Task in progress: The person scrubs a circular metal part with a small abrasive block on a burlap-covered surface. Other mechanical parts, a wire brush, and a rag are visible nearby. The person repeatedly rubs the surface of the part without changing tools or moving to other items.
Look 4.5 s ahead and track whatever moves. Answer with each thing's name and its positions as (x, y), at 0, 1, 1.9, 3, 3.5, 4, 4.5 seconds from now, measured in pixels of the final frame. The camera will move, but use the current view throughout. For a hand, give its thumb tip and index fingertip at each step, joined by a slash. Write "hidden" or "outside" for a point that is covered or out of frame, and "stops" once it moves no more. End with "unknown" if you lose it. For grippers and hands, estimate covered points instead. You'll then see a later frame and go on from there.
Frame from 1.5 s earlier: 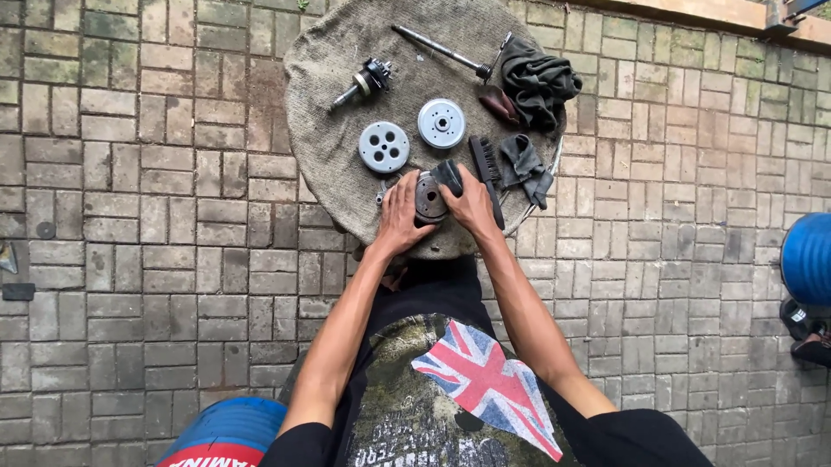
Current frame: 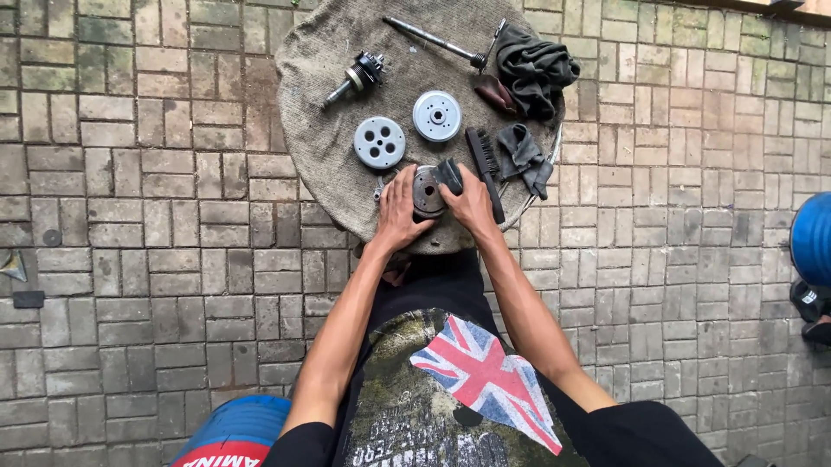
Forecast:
small grey abrasive block: (449, 175) (441, 164) (469, 166) (453, 182) (457, 193) (442, 159) (443, 164)
right hand: (437, 183)/(449, 170) (428, 175)/(442, 155) (457, 171)/(463, 174) (443, 187)/(455, 190) (447, 198)/(459, 201) (435, 168)/(450, 167) (435, 173)/(450, 169)

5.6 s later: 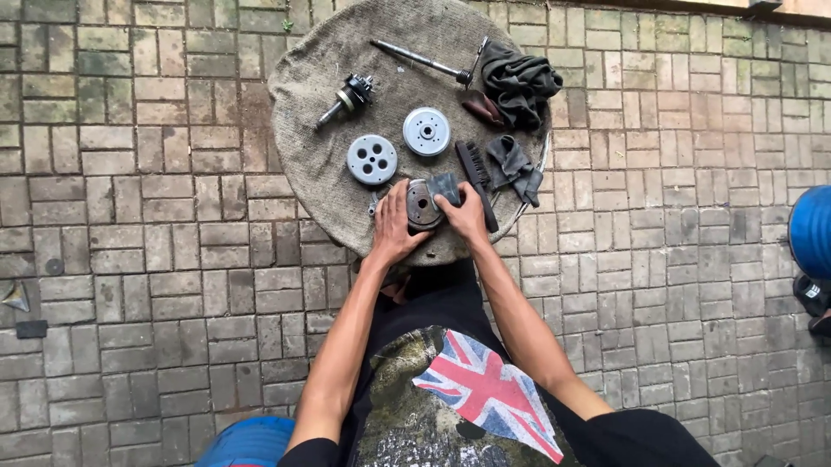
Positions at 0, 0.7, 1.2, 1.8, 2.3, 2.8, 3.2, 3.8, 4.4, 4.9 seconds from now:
small grey abrasive block: (444, 188) (438, 174) (440, 180) (435, 174) (437, 174) (444, 189) (451, 201) (451, 203) (458, 202) (445, 185)
right hand: (436, 196)/(450, 192) (433, 184)/(447, 179) (433, 189)/(446, 182) (429, 183)/(442, 176) (430, 184)/(443, 175) (437, 194)/(450, 186) (444, 208)/(456, 202) (444, 208)/(453, 205) (454, 209)/(458, 197) (432, 189)/(445, 183)

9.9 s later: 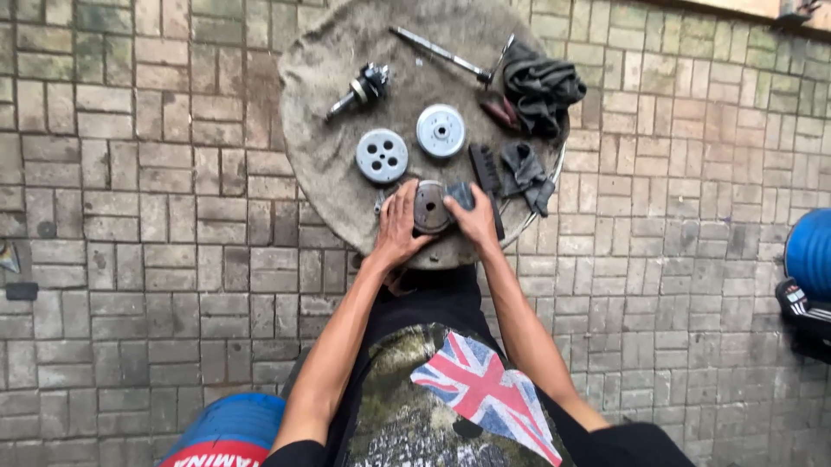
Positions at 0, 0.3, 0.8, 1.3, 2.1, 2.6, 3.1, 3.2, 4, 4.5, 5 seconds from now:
small grey abrasive block: (458, 196) (450, 180) (451, 184) (457, 193) (463, 205) (459, 195) (458, 190) (456, 186) (462, 209) (465, 218) (475, 214)
right hand: (446, 198)/(471, 184) (433, 182)/(454, 168) (435, 186)/(448, 185) (439, 192)/(453, 194) (446, 202)/(457, 200) (445, 194)/(456, 199) (444, 186)/(456, 195) (443, 183)/(456, 192) (447, 205)/(460, 216) (450, 213)/(463, 226) (471, 210)/(470, 212)

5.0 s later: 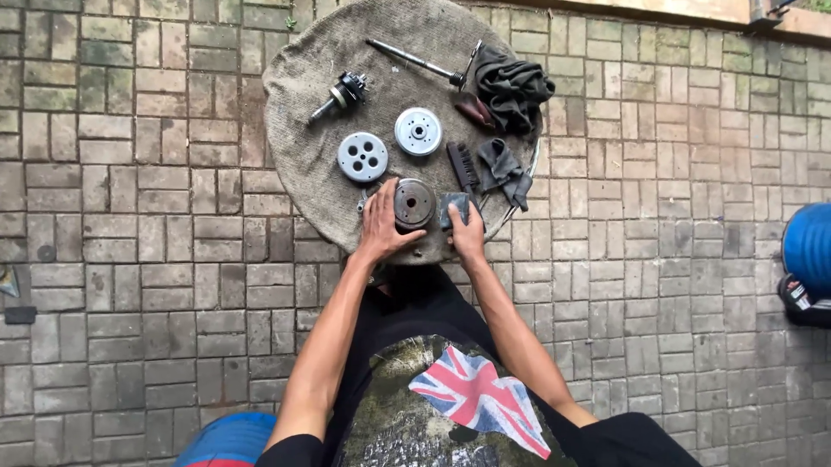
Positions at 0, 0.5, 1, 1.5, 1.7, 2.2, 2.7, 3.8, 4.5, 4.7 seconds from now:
small grey abrasive block: (454, 209) (451, 206) (443, 198) (447, 207) (445, 206) (446, 202) (441, 201) (442, 195) stops
right hand: (450, 204)/(450, 207) (445, 206)/(452, 180) (429, 196)/(440, 180) (436, 206)/(447, 188) (433, 203)/(442, 192) (433, 197)/(442, 188) (430, 192)/(439, 186) (429, 190)/(439, 183) stops

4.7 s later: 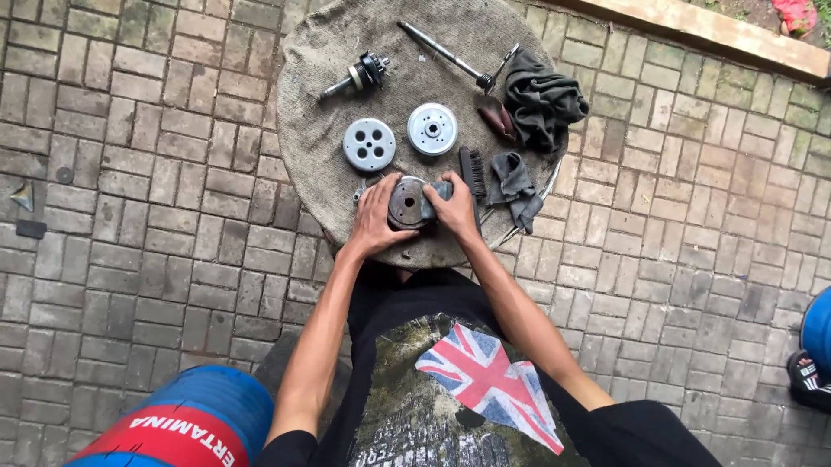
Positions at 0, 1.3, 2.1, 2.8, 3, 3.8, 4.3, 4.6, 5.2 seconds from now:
right hand: (425, 188)/(437, 183) (425, 183)/(436, 180) (427, 196)/(439, 192) (428, 188)/(438, 186) (431, 195)/(442, 193) (434, 198)/(443, 199) (433, 195)/(443, 195) (431, 192)/(440, 191) (432, 201)/(442, 200)

